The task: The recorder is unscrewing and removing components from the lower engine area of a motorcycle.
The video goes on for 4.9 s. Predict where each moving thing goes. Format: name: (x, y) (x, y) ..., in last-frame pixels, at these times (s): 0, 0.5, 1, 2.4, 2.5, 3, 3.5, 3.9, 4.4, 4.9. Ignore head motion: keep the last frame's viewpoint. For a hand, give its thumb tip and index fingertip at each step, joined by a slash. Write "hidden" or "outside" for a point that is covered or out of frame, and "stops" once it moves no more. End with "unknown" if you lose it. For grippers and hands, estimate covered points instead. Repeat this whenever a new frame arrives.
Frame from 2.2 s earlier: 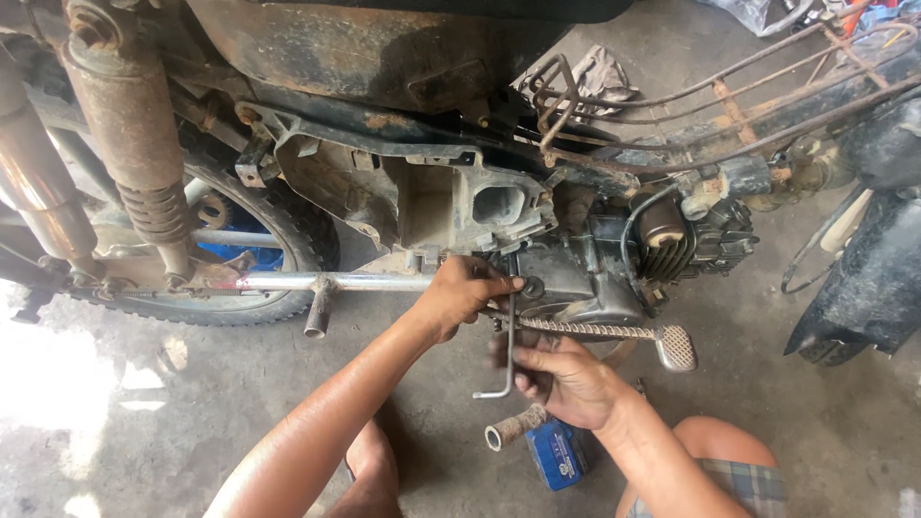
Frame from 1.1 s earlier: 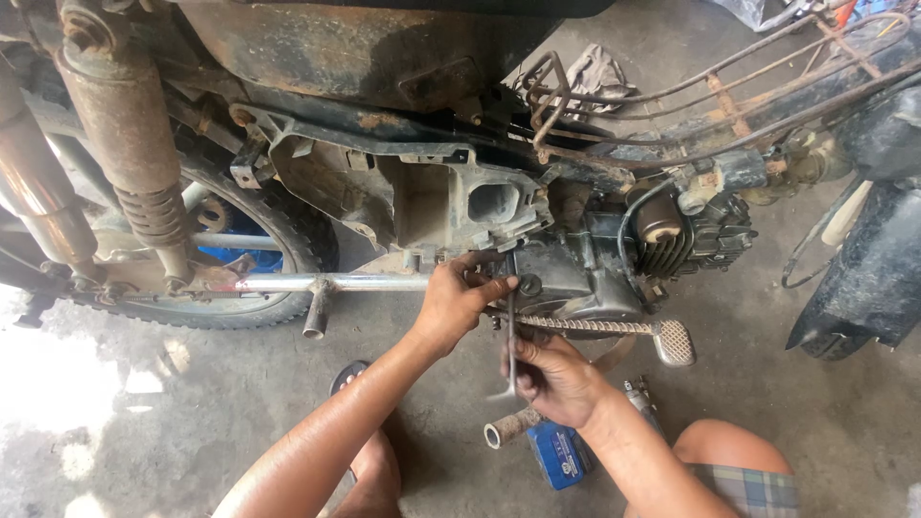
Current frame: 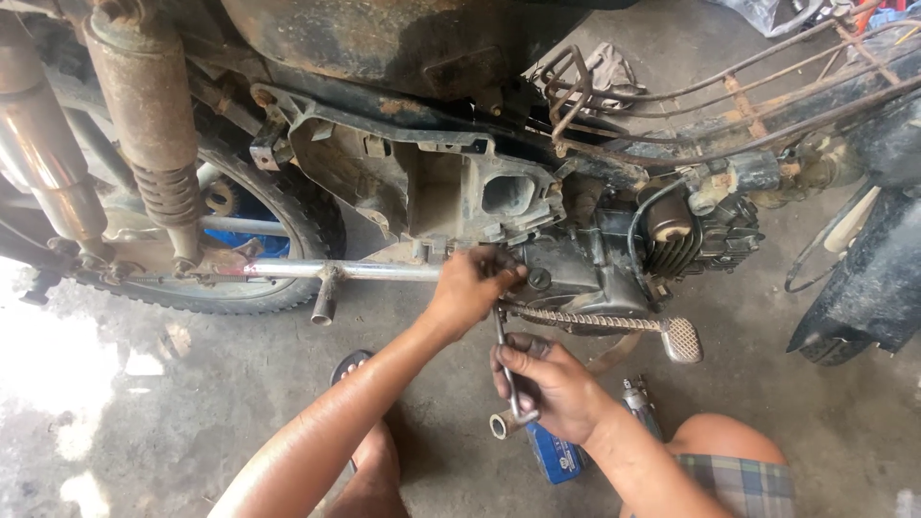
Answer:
L-shaped metal socket wrench: (507, 366) (614, 373) (716, 449) (560, 375) (558, 376) (565, 379) (563, 378) (552, 376) (554, 369) (552, 368)
left hand: (522, 275)/(513, 272) (480, 298)/(474, 295) (516, 458)/(522, 436) (534, 329)/(534, 330) (537, 328)/(536, 330) (557, 324)/(553, 320) (558, 323)/(557, 315) (545, 321)/(545, 313) (543, 307)/(538, 312) (541, 309)/(534, 310)
right hand: (506, 352)/(499, 363) (616, 433)/(606, 418) (692, 462)/(675, 446) (567, 401)/(574, 409) (564, 400)/(569, 406) (561, 401)/(569, 425) (558, 401)/(573, 405) (559, 400)/(560, 411) (542, 382)/(552, 396) (541, 380)/(547, 384)

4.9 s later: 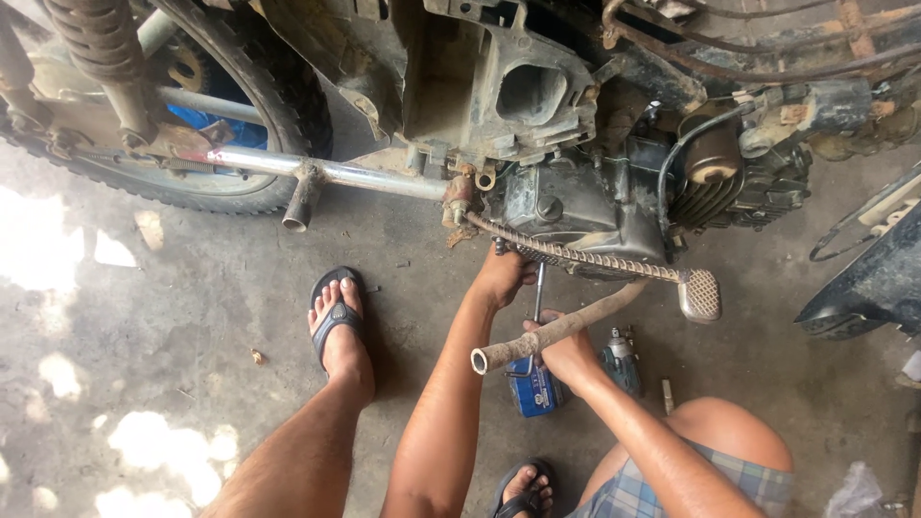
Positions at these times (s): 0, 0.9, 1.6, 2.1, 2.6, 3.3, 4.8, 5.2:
left hand: (537, 250)/(529, 250) (552, 273)/(543, 273) (558, 276)/(548, 275) (553, 278)/(544, 279) (558, 283)/(547, 275) (561, 280)/(545, 273) (558, 287)/(553, 273) (547, 278)/(547, 266)
right hand: (525, 324)/(531, 328) (538, 305)/(531, 311) (544, 310)/(543, 313) (546, 306)/(539, 313) (542, 314)/(543, 308) (535, 326)/(550, 311) (538, 343)/(540, 339) (560, 340)/(546, 339)

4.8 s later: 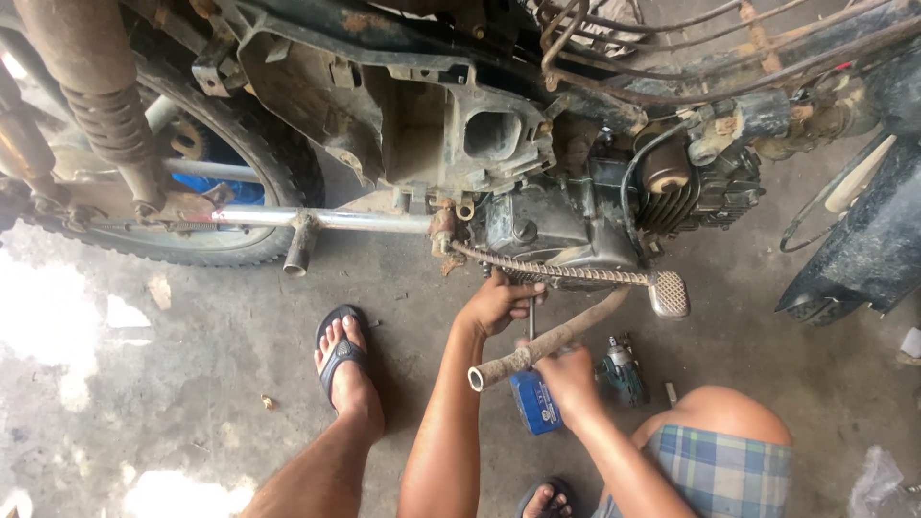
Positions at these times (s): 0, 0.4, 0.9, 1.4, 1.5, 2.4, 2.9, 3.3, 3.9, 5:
L-shaped metal socket wrench: (532, 322) (537, 319) (529, 317) (531, 315) (533, 316) (531, 318) (520, 332) (521, 339) (528, 312) (529, 301)
left hand: (539, 289)/(535, 277) (529, 282)/(528, 270) (523, 283)/(525, 273) (521, 281)/(523, 273) (521, 282)/(518, 272) (519, 281)/(524, 282) (519, 277)/(528, 284) (519, 277)/(520, 273) stops
right hand: (527, 345)/(529, 341) (548, 340)/(535, 340) (528, 335)/(524, 341) (544, 328)/(530, 339) (528, 340)/(533, 348) (538, 329)/(527, 329) (525, 364)/(520, 362) (544, 340)/(516, 344) (520, 314)/(524, 320) (523, 291)/(530, 278)

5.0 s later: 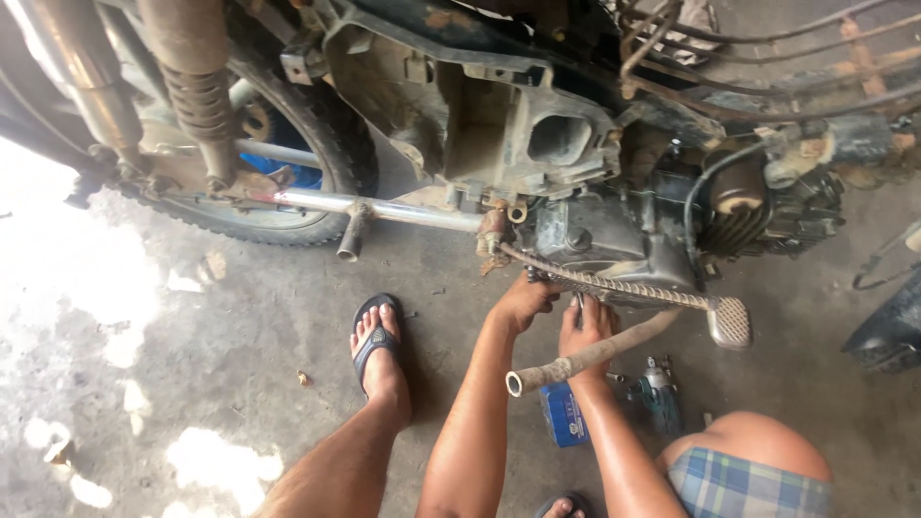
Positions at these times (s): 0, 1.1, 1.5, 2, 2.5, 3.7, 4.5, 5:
L-shaped metal socket wrench: (578, 312) (580, 305) (579, 304) (562, 297) (505, 330) (521, 455) (622, 392) (672, 383)
left hand: (567, 287)/(564, 283) (564, 340)/(558, 328) (547, 329)/(545, 327) (477, 308)/(471, 301) (535, 240)/(535, 226) (539, 227)/(547, 223) (591, 384)/(604, 372) (598, 355)/(612, 348)
right hand: (574, 301)/(582, 289) (568, 290)/(567, 306) (566, 290)/(570, 305) (558, 282)/(558, 282) (502, 328)/(509, 334) (513, 466)/(521, 457) (598, 390)/(597, 407) (918, 452)/(813, 444)

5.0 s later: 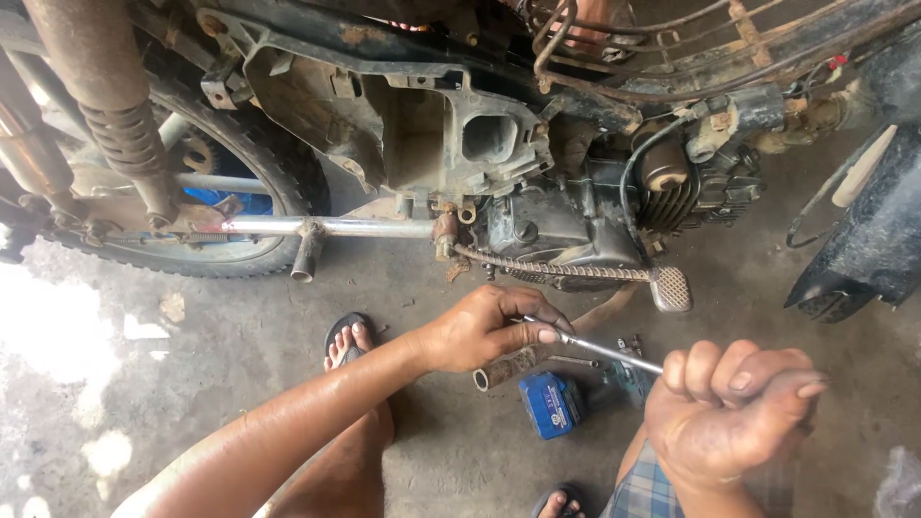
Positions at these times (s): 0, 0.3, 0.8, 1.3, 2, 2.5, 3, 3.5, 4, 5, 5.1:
L-shaped metal socket wrench: (619, 355) (610, 361) (515, 310) (511, 293) (516, 279) (519, 286) (514, 288) stops
left hand: (551, 340)/(564, 331) (551, 328)/(561, 342) (513, 240)/(508, 252) (513, 244)/(500, 256) (515, 236)/(504, 259) (523, 241)/(511, 254) (520, 236)/(500, 250) (513, 234)/(502, 244) (524, 240)/(497, 249) (520, 238)/(499, 248) (516, 239)/(499, 250)
right hand: (827, 384)/(746, 393) (773, 430)/(716, 418) (574, 372)/(539, 325) (515, 308)/(501, 322) (515, 299)/(515, 308) (522, 283)/(504, 296) (516, 280)/(503, 293) stops

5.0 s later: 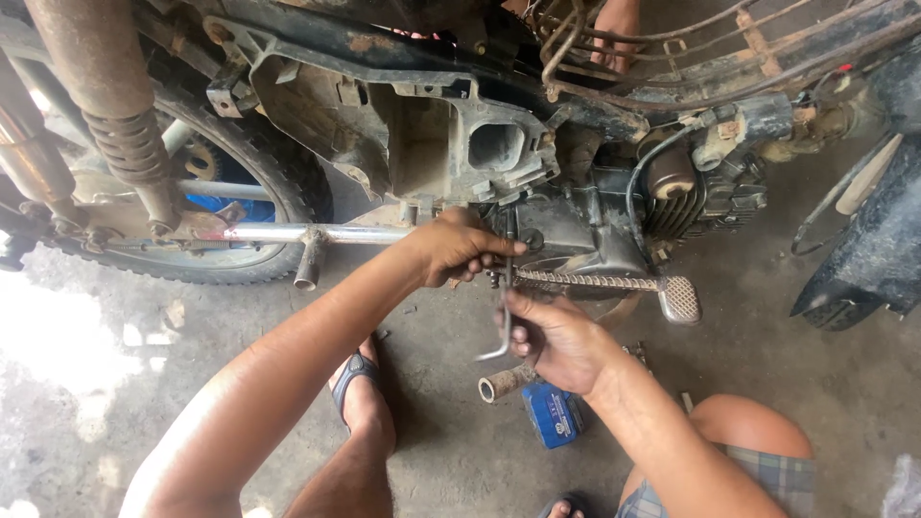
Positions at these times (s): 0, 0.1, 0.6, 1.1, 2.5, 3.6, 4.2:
right hand: (516, 296)/(499, 303) (514, 294)/(502, 304) (520, 289)/(498, 300) (522, 284)/(505, 297) (481, 358)/(513, 340) (480, 350)/(504, 345) (499, 351)/(491, 327)

